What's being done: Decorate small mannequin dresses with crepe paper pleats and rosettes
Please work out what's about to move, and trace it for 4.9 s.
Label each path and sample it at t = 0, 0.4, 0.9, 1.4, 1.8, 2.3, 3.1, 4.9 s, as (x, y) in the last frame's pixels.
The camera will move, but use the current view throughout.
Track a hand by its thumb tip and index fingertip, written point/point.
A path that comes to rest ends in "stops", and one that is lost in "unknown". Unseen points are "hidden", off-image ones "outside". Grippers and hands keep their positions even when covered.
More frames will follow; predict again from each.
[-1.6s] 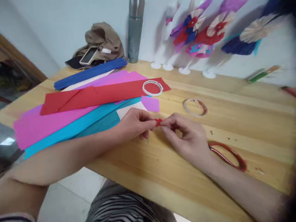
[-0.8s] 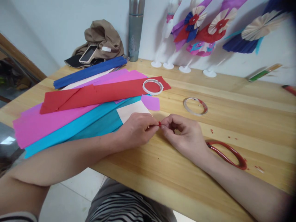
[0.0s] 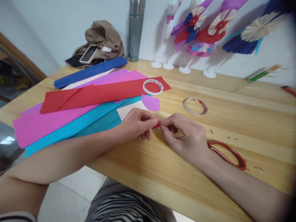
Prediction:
left hand: (158, 122)/(157, 130) (165, 128)/(158, 131) (156, 123)/(157, 129) (155, 123)/(158, 129) (160, 129)/(159, 127) (157, 128)/(155, 132) (159, 127)/(155, 131) (161, 129)/(151, 132)
right hand: (164, 124)/(161, 131) (163, 124)/(161, 131) (161, 123)/(160, 121) (162, 124)/(165, 130) (159, 123)/(165, 128) (161, 126)/(159, 125) (157, 123)/(162, 128) unknown

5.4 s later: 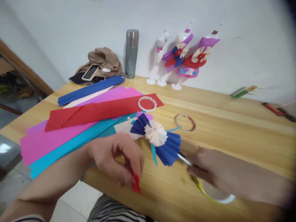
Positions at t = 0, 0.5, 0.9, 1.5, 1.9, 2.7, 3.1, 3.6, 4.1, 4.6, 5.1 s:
small red paper flower: (136, 183) (138, 135) (142, 146) (143, 148) (143, 145) (149, 147) (149, 148) (147, 149) (139, 152) (139, 149) (139, 147)
small mannequin in blue pleated dress: hidden (158, 160) (154, 165) stops
left hand: (141, 197)/(133, 193) (139, 138)/(132, 143) (142, 150)/(137, 154) (140, 148)/(134, 156) (144, 148)/(141, 151) (146, 151)/(143, 154) (146, 152)/(143, 155) (143, 152)/(143, 157) (136, 131)/(132, 140) (135, 143)/(133, 149) (135, 131)/(122, 136)

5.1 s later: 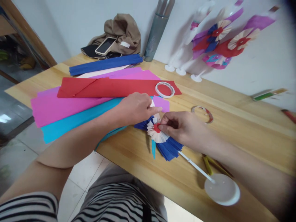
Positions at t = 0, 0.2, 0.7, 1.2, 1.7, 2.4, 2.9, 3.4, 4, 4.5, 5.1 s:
small red paper flower: (157, 128) (157, 127) (158, 127) (158, 128) (159, 128) (165, 115) (159, 120) (164, 115) (169, 116) (171, 117) (171, 121)
small mannequin in blue pleated dress: (170, 147) (170, 147) (170, 147) (170, 147) (172, 143) (179, 133) (171, 138) stops
left hand: (155, 110)/(144, 111) (158, 113)/(149, 116) (152, 125)/(149, 126) (152, 125)/(152, 126) (152, 124)/(155, 127) (162, 117)/(161, 116) (155, 121)/(157, 122) (161, 116)/(162, 118) (168, 118)/(166, 119) (170, 118)/(169, 119) (171, 123)/(170, 122)
right hand: (159, 127)/(165, 131) (158, 126)/(163, 131) (155, 126)/(165, 131) (177, 147)/(192, 157) (184, 157)/(198, 167) (182, 152)/(200, 161) (182, 144)/(190, 153) (155, 118)/(167, 123) (162, 121)/(173, 124) (174, 119)/(176, 126) (178, 122)/(180, 129)

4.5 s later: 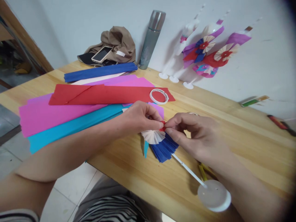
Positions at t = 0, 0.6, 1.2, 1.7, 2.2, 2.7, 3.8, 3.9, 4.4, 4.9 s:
right hand: (166, 127)/(169, 135) (171, 131)/(173, 137) (164, 130)/(170, 133) (165, 131)/(171, 136) (168, 133)/(172, 137) (165, 132)/(172, 136) stops

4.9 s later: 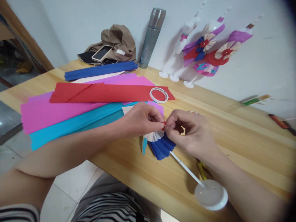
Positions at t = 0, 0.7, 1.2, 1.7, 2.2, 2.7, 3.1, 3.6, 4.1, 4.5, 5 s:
small red paper flower: (164, 125) (180, 115) (191, 109) (188, 112) (185, 111) (184, 109) (183, 109) (184, 111) (179, 113) (180, 105) (182, 109)
left hand: (161, 127)/(161, 129) (180, 116)/(177, 118) (190, 111)/(187, 112) (186, 114)/(184, 115) (181, 103)/(181, 100) (177, 113)/(175, 121) (182, 113)/(178, 120) (178, 111)/(173, 121) (188, 103)/(178, 119) (177, 105)/(176, 117) (177, 111)/(174, 123)
right hand: (166, 128)/(171, 133) (181, 115)/(186, 123) (197, 103)/(194, 105) (188, 111)/(193, 114) (186, 108)/(190, 112) (183, 108)/(188, 114) (183, 109)/(185, 115) (185, 108)/(188, 115) (185, 114)/(178, 119) (188, 115)/(186, 115) (186, 114)/(185, 121)

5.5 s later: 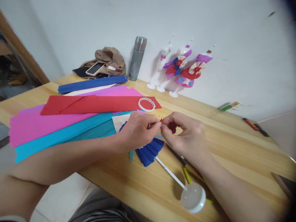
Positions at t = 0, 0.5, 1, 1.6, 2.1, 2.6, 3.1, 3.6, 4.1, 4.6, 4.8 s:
left hand: (157, 123)/(147, 130) (157, 122)/(154, 132) (156, 122)/(158, 132) (160, 121)/(157, 128) (158, 123)/(154, 129) (157, 124)/(152, 129) (155, 125)/(151, 130) (156, 124)/(151, 130) (153, 129)/(152, 131) (149, 129)/(148, 130) (152, 130)/(150, 132)
right hand: (162, 126)/(163, 130) (160, 124)/(163, 126) (159, 123)/(163, 124) (156, 119)/(162, 122) (161, 121)/(165, 122) (159, 118)/(164, 124) (158, 119)/(164, 123) (159, 120)/(166, 126) (152, 130)/(158, 135) (154, 132)/(151, 140) (154, 132)/(150, 137)

